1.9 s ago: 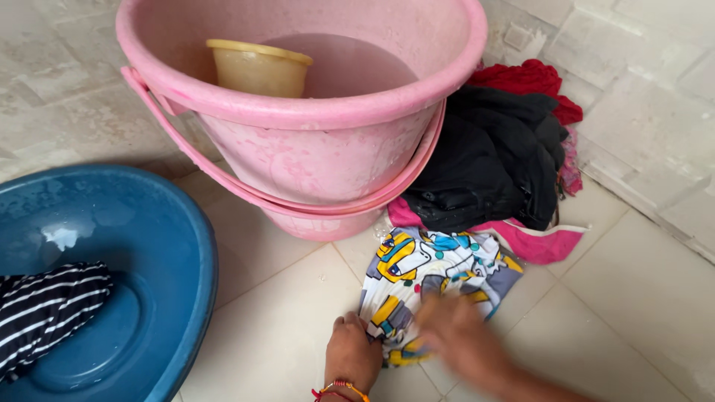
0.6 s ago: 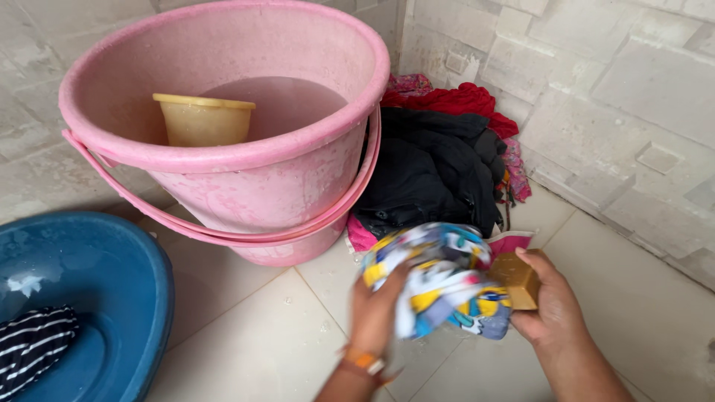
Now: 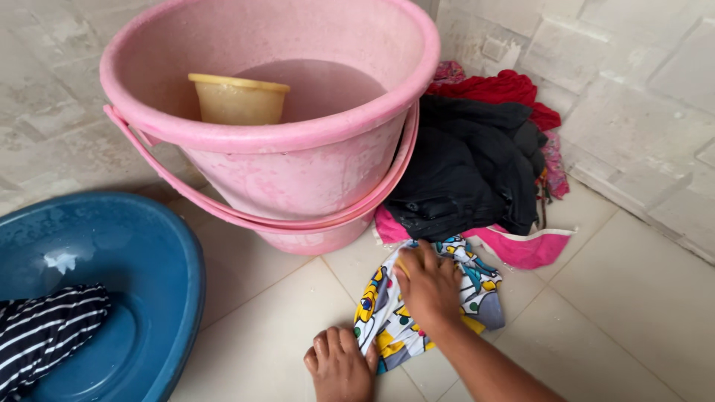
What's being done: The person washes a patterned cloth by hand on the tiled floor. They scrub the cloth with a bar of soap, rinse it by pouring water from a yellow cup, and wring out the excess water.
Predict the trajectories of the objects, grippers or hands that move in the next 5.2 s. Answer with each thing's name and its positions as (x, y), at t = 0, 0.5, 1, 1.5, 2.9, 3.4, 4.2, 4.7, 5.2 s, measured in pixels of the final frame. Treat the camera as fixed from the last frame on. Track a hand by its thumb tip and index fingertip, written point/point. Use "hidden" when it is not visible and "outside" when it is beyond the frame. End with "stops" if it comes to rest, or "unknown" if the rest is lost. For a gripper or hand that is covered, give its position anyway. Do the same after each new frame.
white cartoon-patterned cloth: (425, 304) (429, 297) (411, 297) (423, 303) (360, 275) (376, 331) (383, 305) (392, 335) (386, 311)
brown bar of soap: (402, 269) (429, 276) (454, 282) (480, 288) (564, 293) stops
left hand: (371, 347)/(345, 329) (368, 348)/(341, 329) (366, 349)/(341, 326) (358, 340)/(337, 326) (273, 271)/(286, 246) (283, 376)/(294, 353) (283, 272)/(283, 250) (314, 378)/(316, 360) (326, 300)/(316, 266)
right hand: (397, 279)/(394, 265) (369, 306)/(364, 302) (401, 328)/(394, 307) (474, 315)/(470, 295) (588, 204)/(573, 185) (533, 344)/(517, 330) (489, 229)/(495, 222) (545, 375)/(541, 370) (444, 286)/(441, 250)

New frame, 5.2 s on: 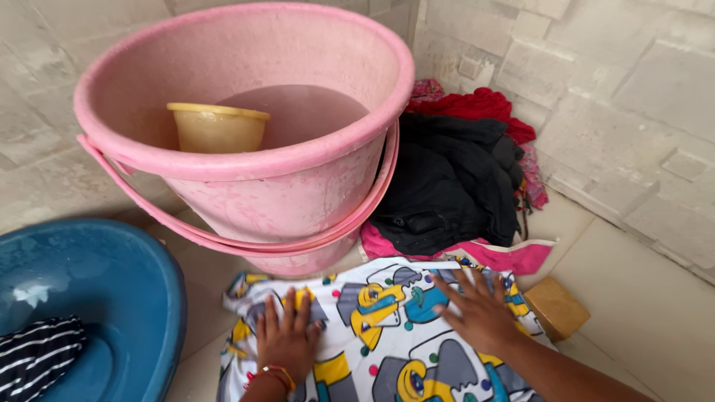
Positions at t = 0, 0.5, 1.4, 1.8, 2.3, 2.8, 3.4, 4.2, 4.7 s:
white cartoon-patterned cloth: (380, 335) (401, 338) (388, 343) (385, 347) (389, 347) (394, 347) (377, 347) (412, 357) (400, 357)
brown bar of soap: (556, 308) (533, 304) (492, 298) (466, 292) (426, 282) (435, 281) (432, 285) (426, 291) hidden
left hand: (319, 325)/(307, 289) (350, 335)/(319, 286) (322, 382)/(318, 339) (333, 387)/(319, 329) outside/(319, 333) outside/(324, 334) (322, 358)/(313, 318) (368, 387)/(352, 375) (336, 354)/(328, 317)
right hand: (439, 306)/(435, 269) (519, 275)/(525, 255) (487, 307)/(488, 289) (440, 314)/(437, 307) (424, 296)/(419, 278) (430, 294)/(426, 280) (383, 386)/(370, 370) (418, 301)/(422, 291) (423, 320)/(424, 314)

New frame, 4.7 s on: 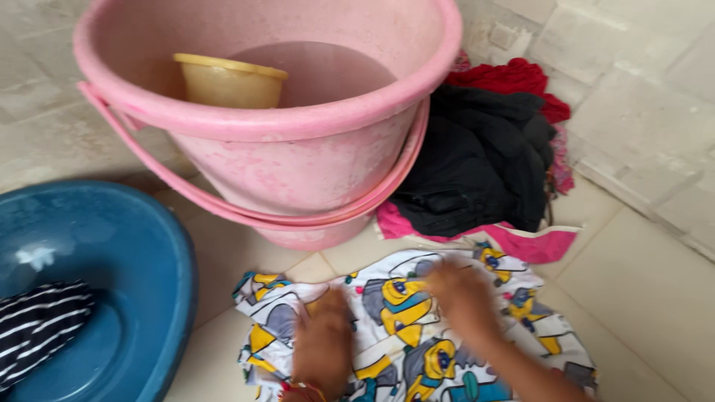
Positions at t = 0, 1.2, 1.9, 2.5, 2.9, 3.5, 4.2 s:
white cartoon-patterned cloth: (408, 329) (386, 327) (370, 324) (392, 322) (393, 328) (398, 331) (401, 329)
left hand: (343, 325)/(335, 288) (339, 381)/(328, 325) (393, 381)/(349, 312) (392, 379)/(346, 311) (391, 385)/(346, 312) (394, 383)/(346, 305) (394, 380)/(345, 304)
right hand: (433, 294)/(433, 287) (462, 290)/(483, 267) (403, 332)/(396, 308) (430, 297)/(425, 274) (417, 298)/(412, 282) (419, 304)/(416, 287) (437, 289)/(436, 275)

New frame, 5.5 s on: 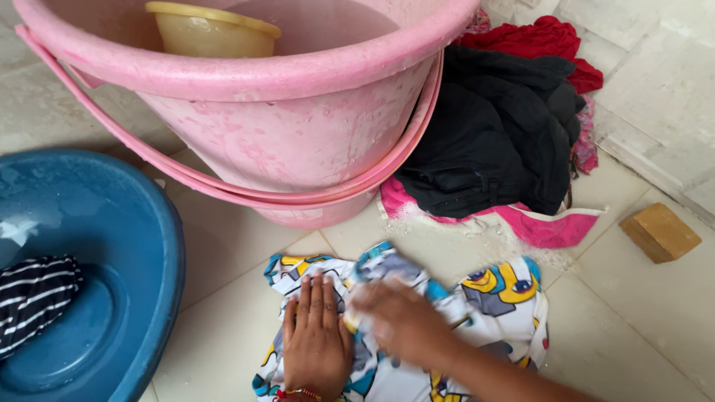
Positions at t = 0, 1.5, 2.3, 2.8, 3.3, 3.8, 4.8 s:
white cartoon-patterned cloth: (408, 329) (377, 273) (379, 282) (405, 304) (420, 293) (396, 289) (400, 275)
left hand: (343, 315)/(324, 276) (366, 325)/(359, 293) (358, 313)/(342, 282) (368, 280)/(389, 295) (360, 289)/(336, 273) (369, 267)/(380, 268) (352, 257)/(359, 253)
right hand: (386, 298)/(371, 276) (466, 258)/(458, 224) (453, 267)/(460, 236) (400, 283)/(407, 281) (454, 246)/(463, 219) (394, 287)/(400, 266) (419, 272)/(409, 250)

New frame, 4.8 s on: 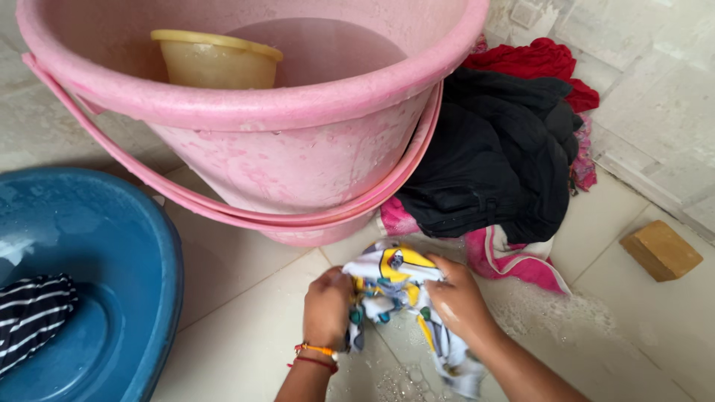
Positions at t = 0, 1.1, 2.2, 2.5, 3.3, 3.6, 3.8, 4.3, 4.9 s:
white cartoon-patterned cloth: (400, 290) (378, 307) (397, 318) (398, 332) (392, 320) (370, 318) (418, 317) (392, 290) (426, 324)
left hand: (352, 272)/(359, 267) (354, 289)/(328, 258) (332, 277)/(302, 262) (362, 280)/(357, 270) (349, 276)/(313, 250) (356, 272)/(348, 265) (383, 271)/(400, 279) (330, 272)/(296, 267) (388, 287)/(393, 287)
right hand: (419, 288)/(409, 265) (409, 293)/(416, 250) (435, 256)/(454, 247) (376, 305)/(379, 281) (406, 276)/(428, 253) (367, 315)/(377, 291) (419, 259)/(422, 250) (473, 236)/(489, 235) (404, 270)/(399, 264)

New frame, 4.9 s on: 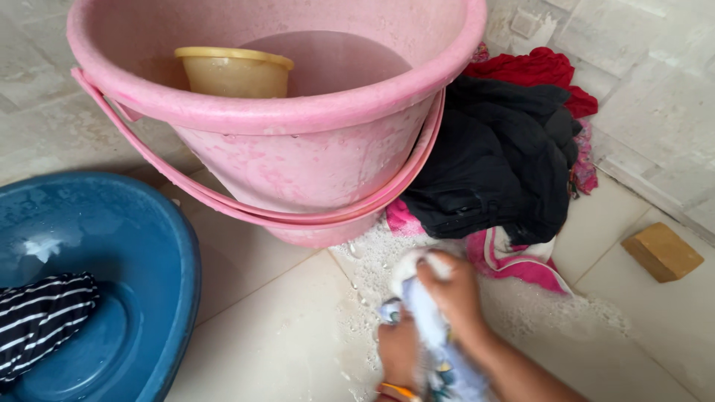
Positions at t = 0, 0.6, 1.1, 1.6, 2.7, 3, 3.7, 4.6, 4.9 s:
white cartoon-patterned cloth: (430, 329) (373, 334) (408, 330) (420, 305) (368, 334) (372, 326) (370, 326) (380, 317) (375, 321)
left hand: (393, 294)/(398, 294) (373, 289)/(369, 287) (372, 271)/(387, 283) (385, 259)/(379, 271) (371, 321)/(360, 316) (364, 320)/(352, 314) (339, 302)/(328, 309) (370, 348)/(375, 300) (336, 347)/(334, 335)
right hand: (408, 276)/(403, 270) (388, 302)/(386, 301) (403, 272)/(398, 275) (446, 251)/(454, 248) (425, 312)/(423, 268) (434, 316)/(422, 278) (438, 300)/(437, 266) (426, 309)/(420, 306) (451, 334)/(437, 322)

